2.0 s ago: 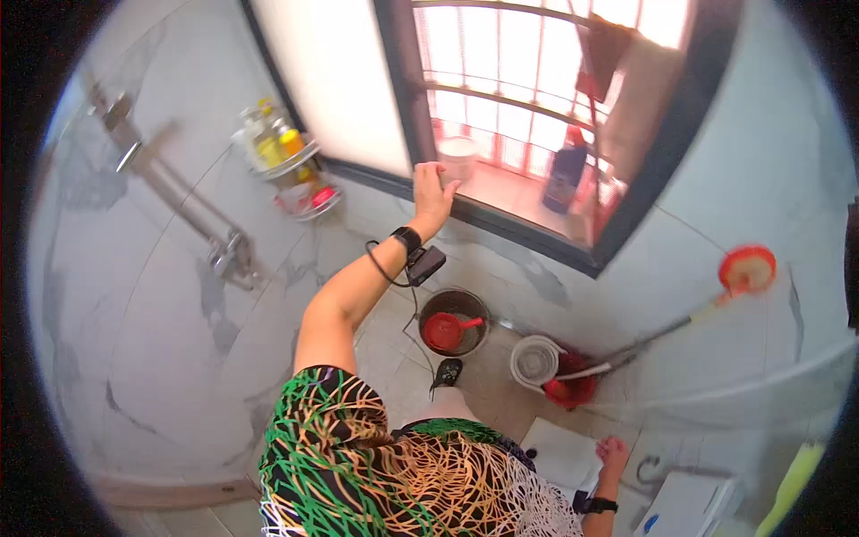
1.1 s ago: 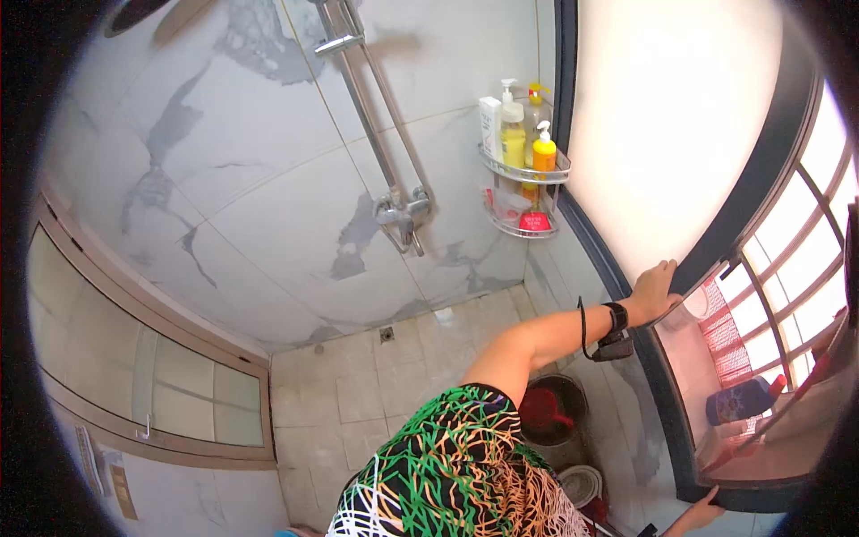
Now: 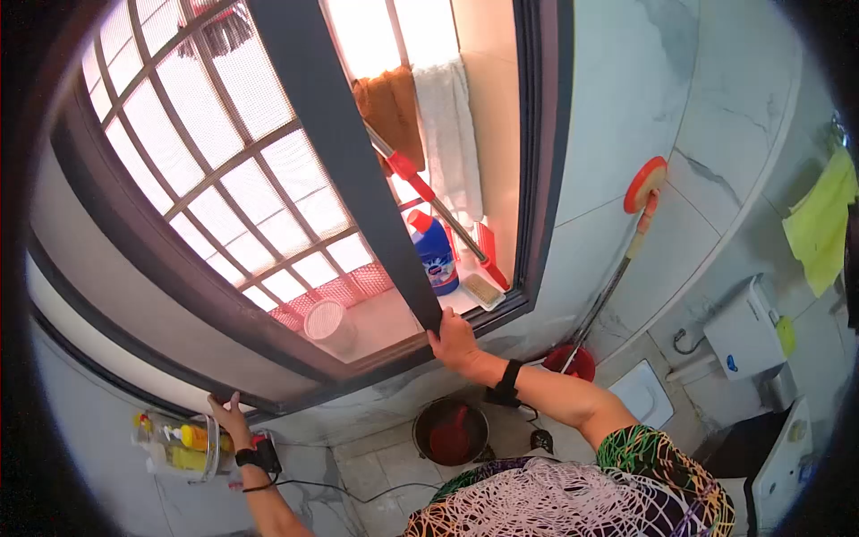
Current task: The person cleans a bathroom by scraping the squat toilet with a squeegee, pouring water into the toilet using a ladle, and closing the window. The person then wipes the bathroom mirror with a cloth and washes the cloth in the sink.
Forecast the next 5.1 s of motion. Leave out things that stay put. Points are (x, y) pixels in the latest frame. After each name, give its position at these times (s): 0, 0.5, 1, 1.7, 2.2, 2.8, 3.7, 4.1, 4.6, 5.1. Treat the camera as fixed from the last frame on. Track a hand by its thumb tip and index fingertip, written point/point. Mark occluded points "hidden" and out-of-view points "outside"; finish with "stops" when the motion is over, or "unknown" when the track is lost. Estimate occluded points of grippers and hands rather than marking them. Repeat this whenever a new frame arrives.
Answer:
dark-framed sliding window screen: (228, 215) (232, 207) (246, 225) hidden hidden hidden hidden hidden hidden hidden
white towel: (447, 141) (447, 141) (445, 106) (648, 395) (677, 395) (726, 434) (746, 484) (758, 473) stops
left hand: (232, 393)/(218, 393) (251, 410)/(224, 405) (337, 446)/(321, 435) (506, 430)/(511, 415) (650, 394)/(660, 391) (748, 410)/(747, 413) (763, 474)/(772, 470) (773, 455)/(787, 453) (773, 452)/(787, 452) (774, 451)/(790, 446)
right hand: (432, 329)/(445, 318) (450, 181)/(458, 164) (444, 128)/(452, 146) (655, 383)/(645, 381) (675, 388)/(688, 380) (700, 469)/(694, 479) (612, 536)/outside outside outside outside

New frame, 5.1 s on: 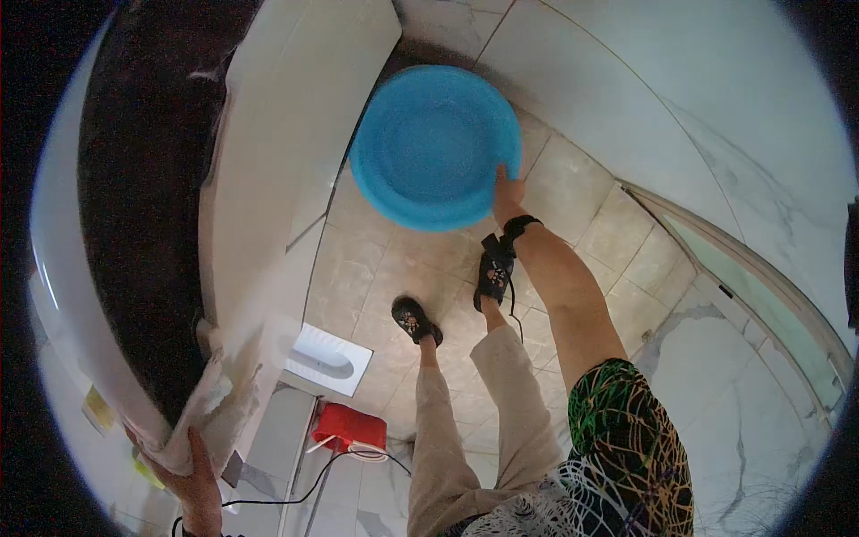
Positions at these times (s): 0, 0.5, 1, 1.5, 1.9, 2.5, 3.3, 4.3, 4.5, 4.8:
white towel: (208, 409) (211, 415) (202, 394) (189, 498) (730, 485) outside outside outside outside outside
blue plastic basin: (436, 148) (355, 141) stops
pink plastic basin: (398, 128) (402, 114) (371, 140) stops
left hand: (181, 433)/(129, 417) (184, 440)/(133, 428) (220, 428)/(151, 403) (206, 505)/(159, 475) outside outside outside outside unknown
right hand: (498, 162)/(503, 175) (428, 101)/(427, 105) (457, 292)/(461, 278) outside/(584, 446) (707, 451)/(690, 442) unknown

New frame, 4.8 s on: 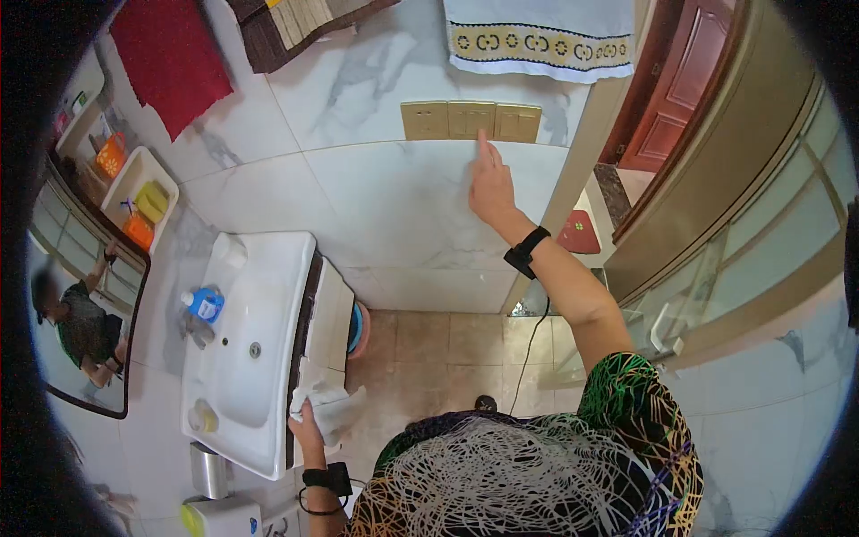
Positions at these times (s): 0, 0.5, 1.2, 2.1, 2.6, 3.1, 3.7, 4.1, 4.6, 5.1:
white towel: (326, 400) (334, 403) (307, 418) (226, 370) (215, 388) (221, 372) (228, 355) (230, 364) (229, 374) (233, 379)
chrome faucet lever: (195, 330) (195, 330) (195, 330) (195, 330) (195, 330) (186, 338) (177, 328) stops
left hand: (305, 401)/(305, 396) (308, 398)/(307, 393) (278, 422)/(284, 410) (231, 429)/(223, 424) (205, 399)/(206, 398) (214, 383)/(210, 379) (212, 359)/(213, 353) (214, 381)/(217, 376) (220, 352)/(231, 349) (221, 352)/(228, 357)
right hand: (482, 182)/(480, 174) (482, 184)/(484, 173) (424, 283)/(418, 263) (221, 332)/(226, 332) (191, 341)/(195, 343) (168, 333)/(168, 343) (216, 339)/(220, 344) (210, 334)/(212, 337) (214, 352)/(219, 359) (216, 353)/(222, 358)

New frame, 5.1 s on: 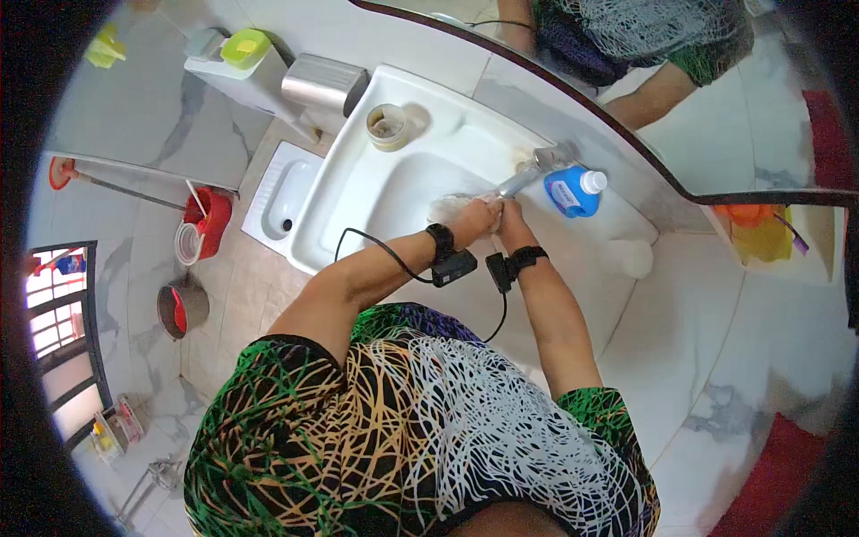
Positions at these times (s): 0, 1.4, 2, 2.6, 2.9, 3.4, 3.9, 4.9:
white towel: (459, 209) (487, 205) (485, 212) (494, 210) (487, 206) (490, 219) (471, 212) (496, 232)
left hand: (499, 210)/(491, 211) (481, 183)/(481, 192) (481, 190)/(485, 197) (516, 212)/(503, 208) (512, 212)/(497, 219) (493, 199)/(500, 214) (513, 226)/(504, 218) (466, 254)/(481, 217)
right hand: (498, 185)/(489, 191) (514, 205)/(504, 200) (504, 193)/(490, 188) (513, 199)/(488, 195) (511, 204)/(493, 201) (512, 202)/(500, 197) (486, 209)/(473, 210) (533, 239)/(520, 229)

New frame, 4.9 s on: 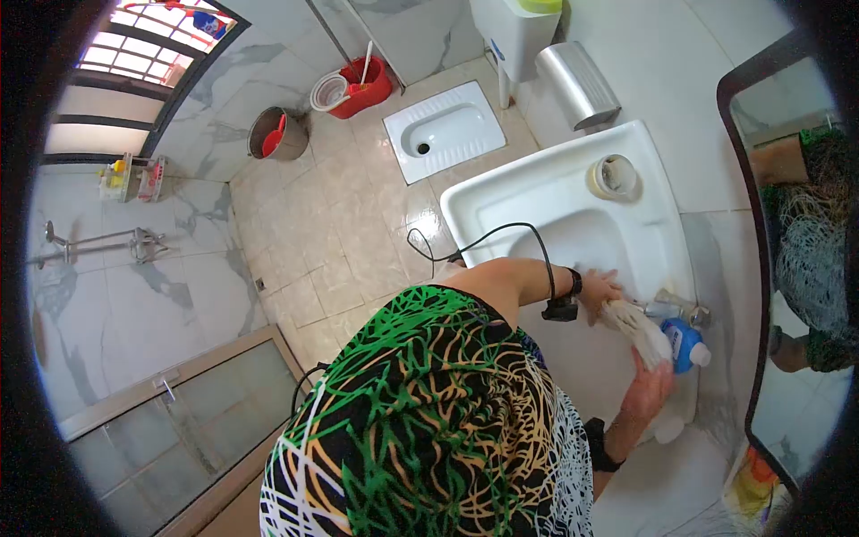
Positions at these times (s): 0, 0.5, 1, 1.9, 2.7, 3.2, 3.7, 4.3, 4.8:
white towel: (638, 332) (621, 314) (606, 315) (608, 304) (613, 296) (628, 327) (644, 381) (670, 382) (698, 370)
left hand: (596, 323)/(626, 306) (618, 342)/(627, 327) (620, 302)/(624, 297) (634, 300)/(634, 304) (632, 293)/(628, 282) (636, 304)/(614, 295) (641, 362)/(638, 348) (656, 340)/(689, 329) (658, 310)/(683, 299)
right hand: (667, 364)/(662, 349) (629, 325)/(614, 318) (639, 315)/(612, 297) (588, 301)/(591, 297) (586, 292)/(603, 291) (653, 356)/(649, 345) (681, 385)/(669, 370) (713, 399)/(690, 403) (769, 414)/(767, 390)

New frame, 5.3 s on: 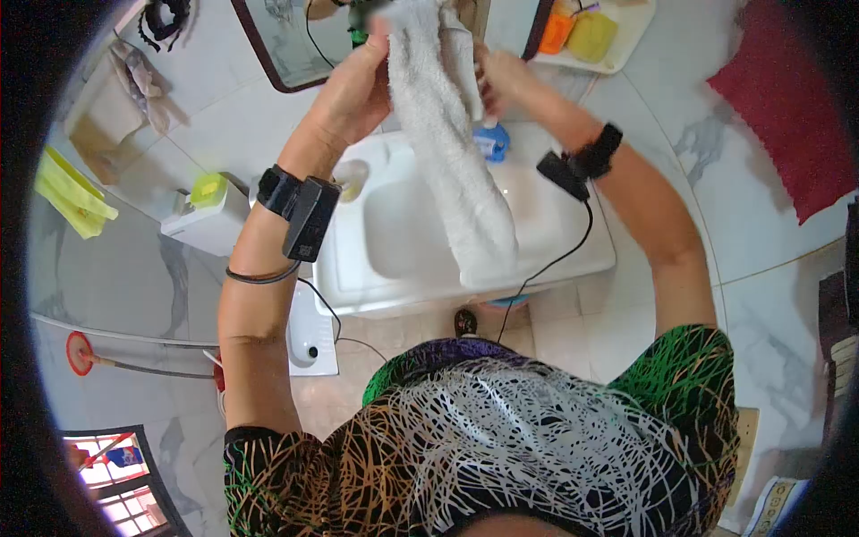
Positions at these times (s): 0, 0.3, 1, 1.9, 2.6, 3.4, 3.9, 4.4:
white towel: (446, 134) (429, 122) (459, 156) outside hidden (490, 2) hidden hidden
left hand: (379, 19)/(430, 32) (453, 61)/(464, 72) (430, 50)/(412, 94) outside (233, 22)/(243, 18) (329, 30)/outside outside outside
right hand: (465, 47)/(461, 63) (459, 67)/(478, 109) (455, 138)/(468, 140) outside unknown

